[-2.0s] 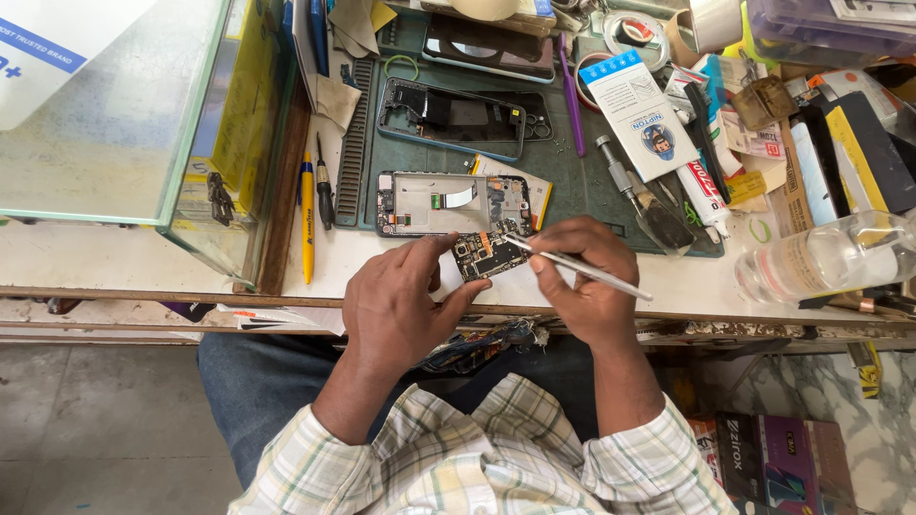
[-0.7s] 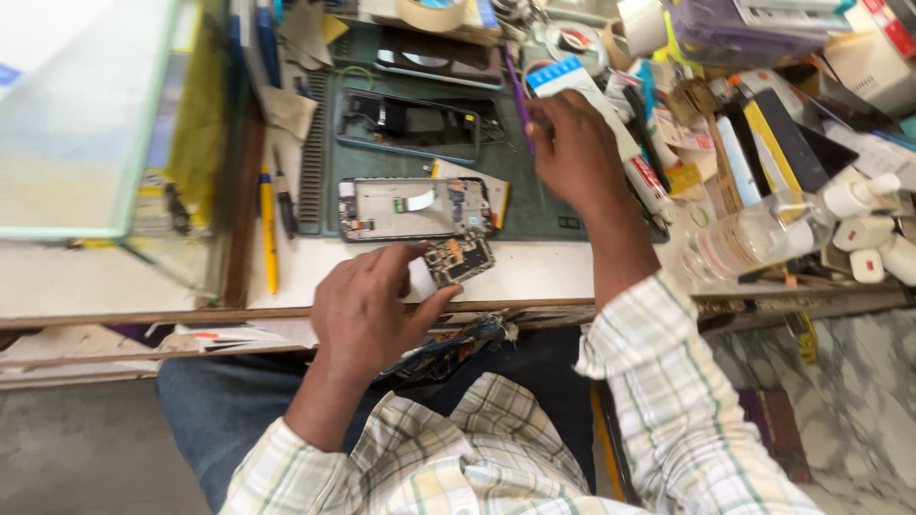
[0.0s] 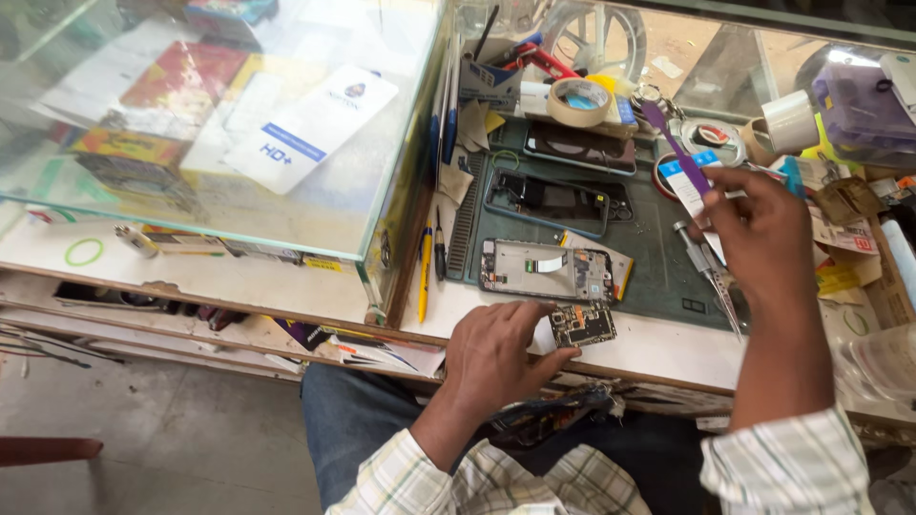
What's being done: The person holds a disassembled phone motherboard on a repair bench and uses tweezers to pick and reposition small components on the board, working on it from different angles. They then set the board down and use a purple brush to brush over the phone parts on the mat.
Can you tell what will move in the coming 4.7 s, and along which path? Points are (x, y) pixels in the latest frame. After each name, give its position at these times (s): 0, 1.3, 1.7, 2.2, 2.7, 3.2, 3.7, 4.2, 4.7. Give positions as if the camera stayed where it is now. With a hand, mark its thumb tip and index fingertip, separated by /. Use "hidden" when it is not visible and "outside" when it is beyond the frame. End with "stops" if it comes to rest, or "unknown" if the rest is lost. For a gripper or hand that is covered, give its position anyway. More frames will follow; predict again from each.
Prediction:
phone motherboard: (582, 323) (616, 330) (599, 308) (584, 308) (582, 307) (585, 309) (591, 305) (580, 288) (584, 284)
purple toothbrush: (690, 169) (674, 314) (652, 296) (650, 308) (646, 321) (649, 324) (737, 331) (708, 335) (743, 342)
left hand: (575, 351)/(549, 310) (620, 368)/(603, 293) (600, 338)/(588, 286) (583, 339)/(574, 289) (583, 334)/(572, 287) (587, 336)/(574, 288) (593, 332)/(575, 284) (582, 314)/(567, 264) (581, 310)/(570, 261)
right hand: (706, 200)/(706, 178) (643, 338)/(642, 342) (629, 322)/(629, 325) (655, 330)/(654, 328) (653, 332)/(660, 330) (652, 334)/(658, 334) (694, 333)/(698, 332) (694, 299)/(671, 297) (713, 278)/(725, 246)

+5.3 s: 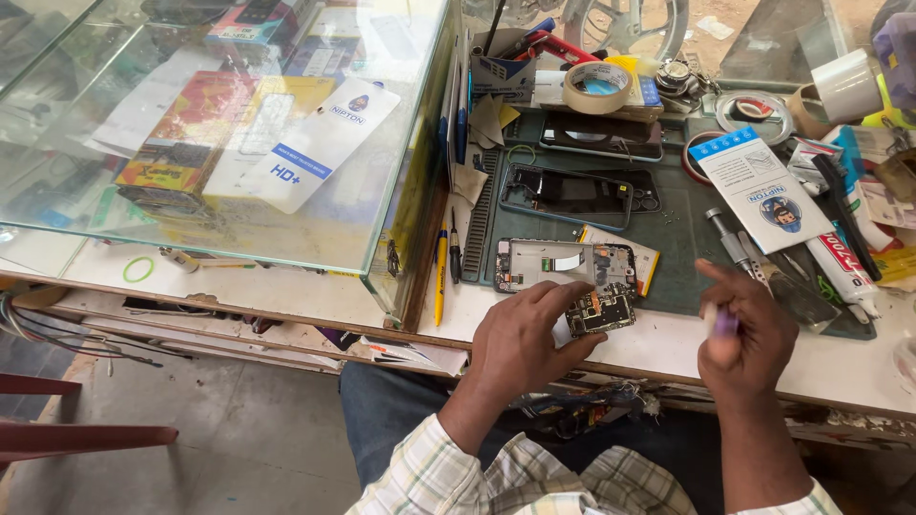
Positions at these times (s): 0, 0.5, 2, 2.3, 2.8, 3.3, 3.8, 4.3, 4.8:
purple toothbrush: (724, 326) (739, 281) (724, 295) (730, 281) (704, 309) (684, 304) (680, 305) (676, 305) (687, 318)
right hand: (713, 317)/(705, 271) (724, 304)/(733, 275) (744, 296)/(699, 288) (723, 302)/(719, 284) (698, 315)/(708, 291) (682, 316)/(687, 294) (680, 317)/(687, 298) (677, 317)/(687, 299) (685, 328)/(695, 312)

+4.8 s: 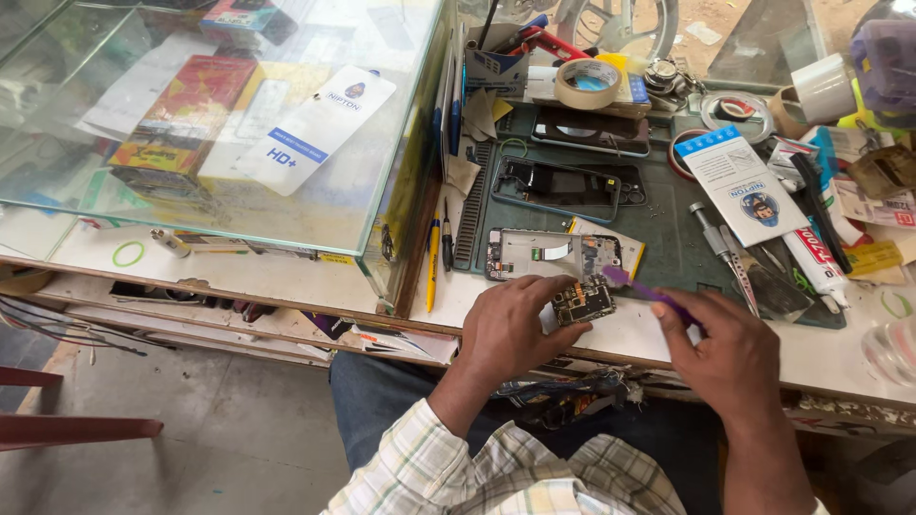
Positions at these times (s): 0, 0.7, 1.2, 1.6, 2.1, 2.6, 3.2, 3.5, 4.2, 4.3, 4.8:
phone motherboard: (582, 300) (581, 296) (577, 293) (577, 296) (579, 300) (580, 297) (585, 290) (596, 302) (553, 261) (555, 261) (541, 261)
purple toothbrush: (660, 298) (653, 296) (647, 292) (653, 294) (645, 302) (643, 297) (680, 296) (691, 306) (699, 300) (717, 285) (767, 276)
left hand: (586, 329)/(569, 281) (587, 322)/(569, 275) (583, 320)/(564, 274) (584, 321)/(566, 276) (582, 326)/(568, 280) (584, 320)/(569, 273) (587, 316)/(573, 266) (596, 327)/(587, 280) (558, 285)/(545, 245) (559, 284)/(544, 244) (543, 280)/(524, 240)
right hand: (658, 307)/(667, 293) (654, 301)/(662, 286) (647, 300)/(656, 284) (647, 303)/(654, 285) (647, 308)/(654, 292) (645, 304)/(651, 287) (673, 300)/(683, 287) (687, 311)/(699, 300) (695, 305)/(707, 292) (714, 302)/(725, 279) (781, 311)/(775, 256)

